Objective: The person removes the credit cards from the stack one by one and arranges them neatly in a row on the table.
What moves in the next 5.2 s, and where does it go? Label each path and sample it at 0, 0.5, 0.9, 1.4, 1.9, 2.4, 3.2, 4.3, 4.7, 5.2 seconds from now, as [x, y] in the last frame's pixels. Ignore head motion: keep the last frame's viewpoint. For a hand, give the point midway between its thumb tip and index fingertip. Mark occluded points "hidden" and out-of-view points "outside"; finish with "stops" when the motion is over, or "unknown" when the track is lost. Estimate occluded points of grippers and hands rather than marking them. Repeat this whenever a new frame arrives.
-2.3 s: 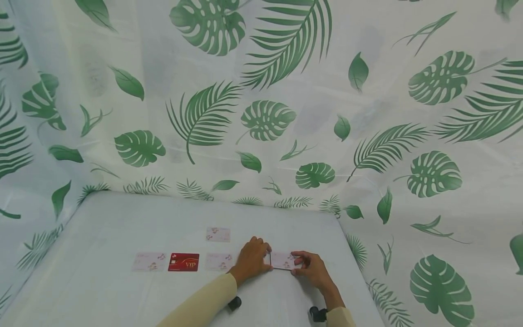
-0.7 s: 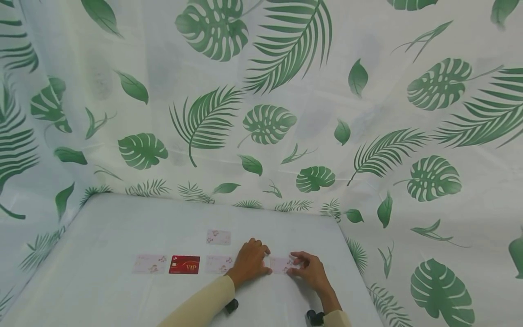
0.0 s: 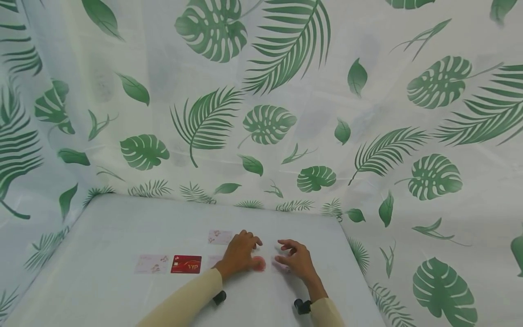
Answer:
left hand: [271, 252] [261, 247] [251, 244] [240, 240] [231, 237] [226, 235] stops
right hand: [285, 249] [276, 244] [270, 242] [262, 240] [254, 239] [246, 237] [238, 235] stops

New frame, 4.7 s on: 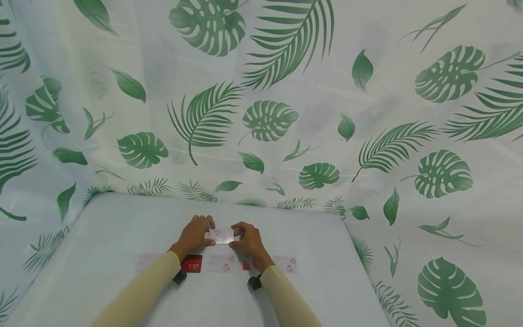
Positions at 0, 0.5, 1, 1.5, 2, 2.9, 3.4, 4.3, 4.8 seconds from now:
pale pink floral card: [222, 236] [224, 234] [230, 234] [234, 235] [239, 236] [247, 238] [251, 239] [258, 242] [262, 244]
left hand: [224, 234] [227, 234] [231, 234] [235, 234] [241, 235] [247, 236] [252, 237] [258, 239] [261, 241]
right hand: [240, 235] [241, 235] [247, 234] [252, 234] [257, 236] [265, 238] [269, 240] [277, 243] [281, 245]

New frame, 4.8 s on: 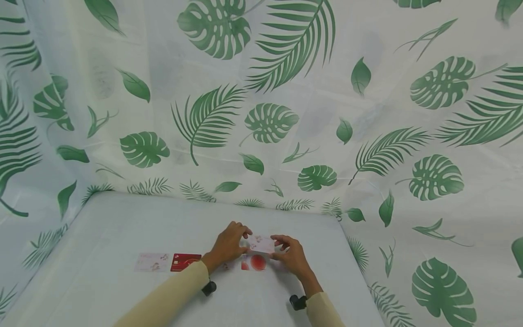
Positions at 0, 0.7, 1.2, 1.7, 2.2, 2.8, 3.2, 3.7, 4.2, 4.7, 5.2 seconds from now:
pale pink floral card: [261, 243] [267, 247] [271, 249] [275, 251] [279, 253] [284, 255] [287, 256] [290, 257] [295, 258] [299, 260] [303, 261]
left hand: [260, 241] [266, 244] [270, 246] [274, 248] [277, 249] [282, 252] [285, 253] [288, 253] [293, 254] [297, 256] [300, 257]
right hand: [279, 245] [285, 248] [288, 251] [292, 252] [296, 253] [301, 256] [303, 257] [307, 258] [312, 259] [315, 261] [320, 262]

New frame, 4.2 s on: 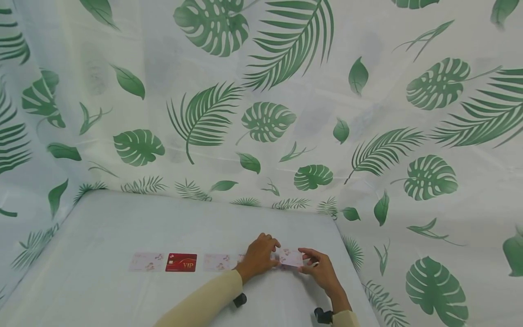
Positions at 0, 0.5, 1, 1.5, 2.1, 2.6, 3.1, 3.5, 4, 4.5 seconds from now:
pale pink floral card: [291, 257] [294, 258] [298, 259] [300, 259] [303, 260] stops
left hand: [289, 253] [293, 255] [296, 256] [300, 256] [301, 258] stops
right hand: [307, 258] [311, 260] [315, 261] [319, 262] stops

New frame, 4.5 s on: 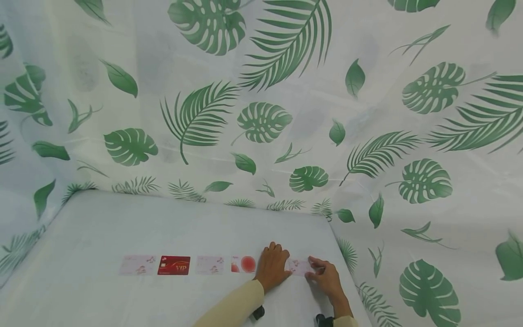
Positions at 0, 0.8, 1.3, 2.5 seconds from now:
left hand: [298, 263] [297, 255] [288, 253] [266, 248]
right hand: [317, 265] [312, 249] [301, 246] [279, 243]

